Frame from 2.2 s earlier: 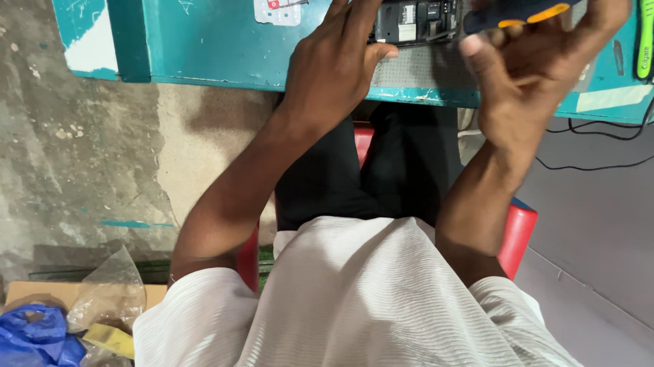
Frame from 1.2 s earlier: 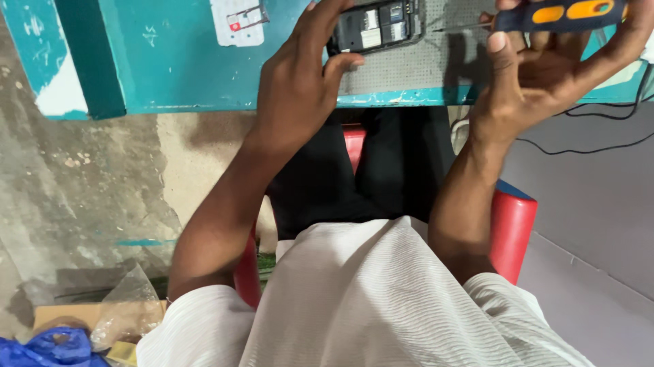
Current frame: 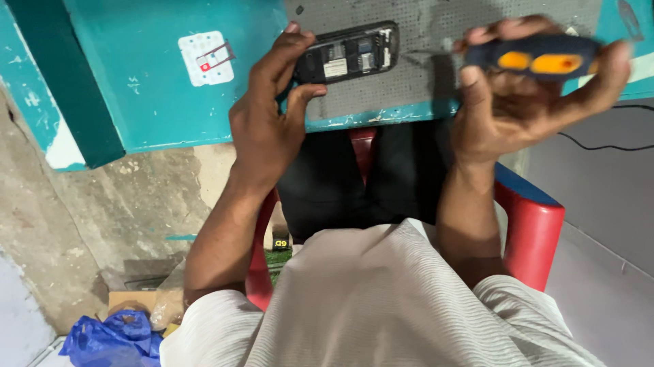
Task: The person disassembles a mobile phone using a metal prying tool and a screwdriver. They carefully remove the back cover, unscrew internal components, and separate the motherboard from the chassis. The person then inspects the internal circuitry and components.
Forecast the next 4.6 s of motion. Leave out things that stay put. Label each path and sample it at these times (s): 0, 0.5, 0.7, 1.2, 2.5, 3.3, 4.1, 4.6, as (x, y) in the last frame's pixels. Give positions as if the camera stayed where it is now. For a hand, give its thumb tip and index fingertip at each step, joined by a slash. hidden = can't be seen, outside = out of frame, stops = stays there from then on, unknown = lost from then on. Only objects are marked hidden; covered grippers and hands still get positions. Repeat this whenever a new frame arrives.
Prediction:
screwdriver with dark blue and orange handle: (516, 57) (535, 26) (461, 19) hidden hidden hidden hidden hidden
black plastic phone back frame: (345, 54) (347, 69) (338, 76) (309, 85) (309, 75) (276, 51) (283, 63) (204, 53)
blue phone motherboard: (346, 58) (352, 70) (346, 73) (330, 64) (342, 67) (358, 53) (403, 24) (412, 14)
phone front housing with keypad: hidden hidden hidden hidden (345, 74) (359, 58) (404, 29) (413, 19)
left hand: (315, 79)/(299, 44) (317, 85)/(307, 60) (316, 89)/(304, 65) (313, 95)/(284, 63) (295, 93)/(258, 65) (270, 72)/(256, 49) (295, 74)/(270, 55) (231, 40)/(203, 31)
right hand: (460, 68)/(614, 63) (486, 54)/(645, 15) (449, 50)/outside (342, 125)/(376, 8) (352, 70)/outside (354, 70)/outside (402, 47)/outside (404, 45)/outside

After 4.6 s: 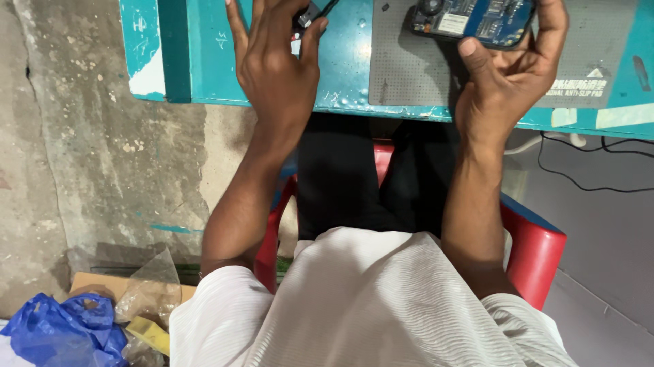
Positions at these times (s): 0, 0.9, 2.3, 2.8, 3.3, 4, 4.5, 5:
black plastic phone back frame: (315, 12) (312, 1) hidden (282, 3) stops
blue phone motherboard: (473, 18) (439, 53) (304, 55) (344, 61) (354, 60) (363, 66) (365, 70) (366, 74)
phone front housing with keypad: (473, 22) (439, 55) (304, 57) (344, 62) (354, 60) (363, 66) (365, 70) (367, 75)
metal tweezers: hidden hidden hidden hidden hidden (539, 49) (510, 73) (509, 72)
left hand: (321, 19)/(305, 4) (337, 31)/(336, 11) (256, 22)/(319, 24) (303, 26)/(372, 23) (319, 22)/(383, 2) (338, 32)/(394, 16) (346, 42)/(396, 15) (351, 55)/(391, 28)
right hand: (464, 40)/outside (432, 84)/(474, 38) (449, 33)/(473, 18) unknown

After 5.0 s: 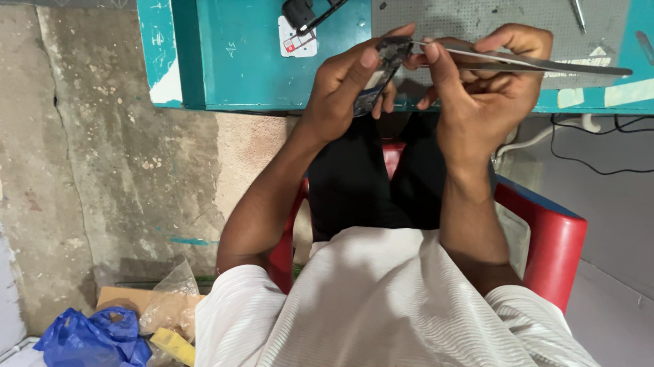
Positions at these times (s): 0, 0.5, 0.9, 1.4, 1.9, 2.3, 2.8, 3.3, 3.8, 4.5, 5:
blue phone motherboard: (381, 75) (363, 56) (363, 57) (362, 58) (354, 53) (360, 43) (362, 46) (374, 49) (380, 51) (488, 2) outside
phone front housing with keypad: (382, 76) (359, 61) (359, 63) (358, 64) (350, 57) (344, 62) (340, 61) (354, 64) (358, 57) (397, 21) outside
metal tweezers: (521, 62) (464, 135) (413, 159) (415, 164) (380, 156) (394, 147) (500, 83) outside outside stops
left hand: (368, 57)/(404, 32) (331, 20)/(385, 21) (332, 21)/(386, 42) (327, 18)/(386, 42) (321, 20)/(374, 31) (320, 19)/(366, 11) (333, 24)/(361, 6) (367, 60)/outside (373, 69)/(362, 1) (397, 64)/(356, 4) (391, 21)/outside
right hand: (439, 42)/(491, 42) (421, 119)/(452, 113) (375, 130)/(395, 124) (373, 126)/(380, 115) (360, 131)/(362, 135) (376, 123)/(378, 123) (477, 65)/(496, 62) (532, 1)/outside (385, 95)/(411, 29) (493, 37)/outside (481, 38)/(497, 12)

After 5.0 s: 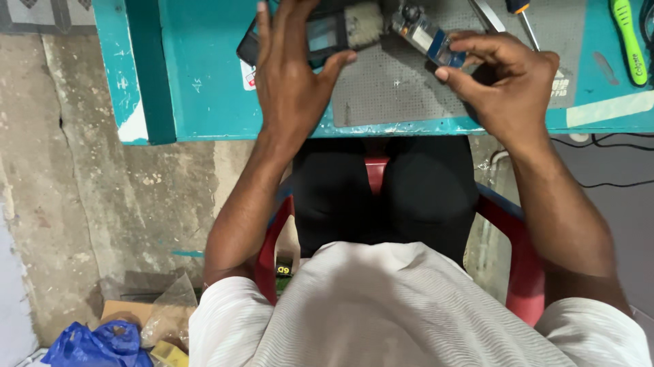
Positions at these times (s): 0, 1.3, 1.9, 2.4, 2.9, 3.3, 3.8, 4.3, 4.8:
blue phone motherboard: (427, 37) (408, 91) (406, 93) (408, 95) (408, 95) (406, 92) (399, 96) (385, 105) (391, 102)
phone front housing with keypad: (337, 31) (308, 46) stops
left hand: (353, 57)/(311, 3) (375, 99)/(385, 77) (376, 96)/(383, 74) (372, 97)/(386, 79) (372, 97)/(385, 78) (369, 93)/(385, 73) (369, 89)/(384, 64) (385, 93)/(382, 78) (375, 86)/(386, 60)
right hand: (440, 71)/(452, 49) (415, 115)/(436, 100) (416, 121)/(433, 107) (416, 125)/(431, 107) (417, 120)/(432, 106) (417, 119)/(432, 105) (414, 132)/(422, 119) (407, 134)/(405, 126) (406, 136)/(410, 122)

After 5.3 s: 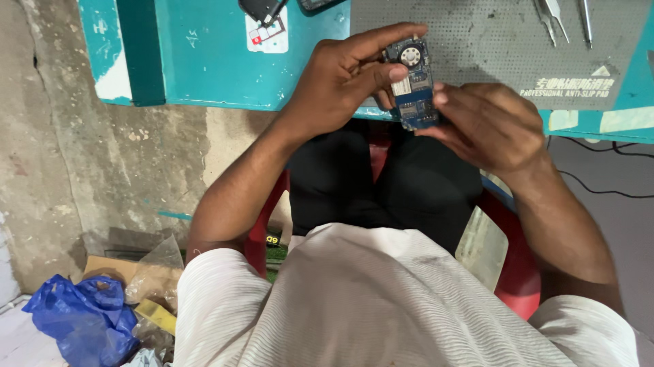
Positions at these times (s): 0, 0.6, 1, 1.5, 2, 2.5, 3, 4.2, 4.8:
blue phone motherboard: (413, 84) (419, 77) (422, 74) (422, 76) (423, 80) (407, 63) (412, 67) stops
left hand: (403, 76)/(416, 35) (401, 72)/(404, 10) (400, 71)/(412, 9) (404, 74)/(421, 18) (407, 79)/(422, 32) (391, 58)/(396, 8) (395, 63)/(401, 13) (393, 67)/(399, 16) (394, 69)/(401, 18)
right hand: (419, 127)/(437, 94) (419, 128)/(447, 87) (424, 119)/(444, 109) (420, 119)/(439, 108) (421, 122)/(439, 115) (498, 70)/(498, 57) (520, 69)/(507, 53) (529, 79)/(504, 70) (529, 83)/(510, 68)

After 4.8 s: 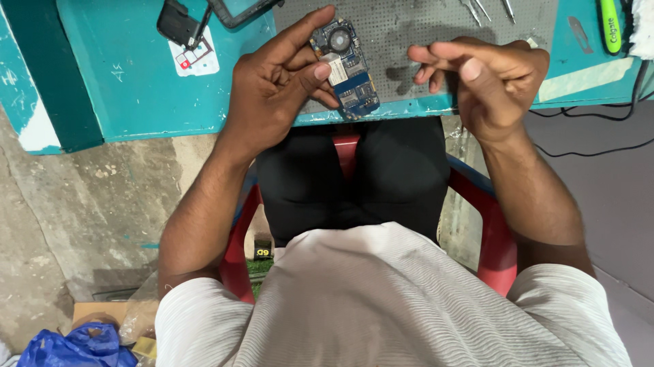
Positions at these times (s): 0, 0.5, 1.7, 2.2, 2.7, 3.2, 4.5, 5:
blue phone motherboard: (345, 68) (345, 68) (346, 72) (344, 72) (347, 64) (369, 83) (329, 75) (352, 94)
left hand: (327, 71)/(325, 18) (328, 69)/(325, 17) (330, 71)/(328, 14) (328, 70)/(326, 12) (326, 61)/(324, 6) (346, 79)/(348, 29) (352, 100)/(343, 19) (376, 126)/(361, 47)
right hand: (462, 63)/(443, 51) (437, 60)/(436, 48) (403, 68)/(423, 19) (412, 65)/(422, 23) (390, 353)/(342, 330) outside (407, 87)/(401, 80) (401, 83)/(402, 72)

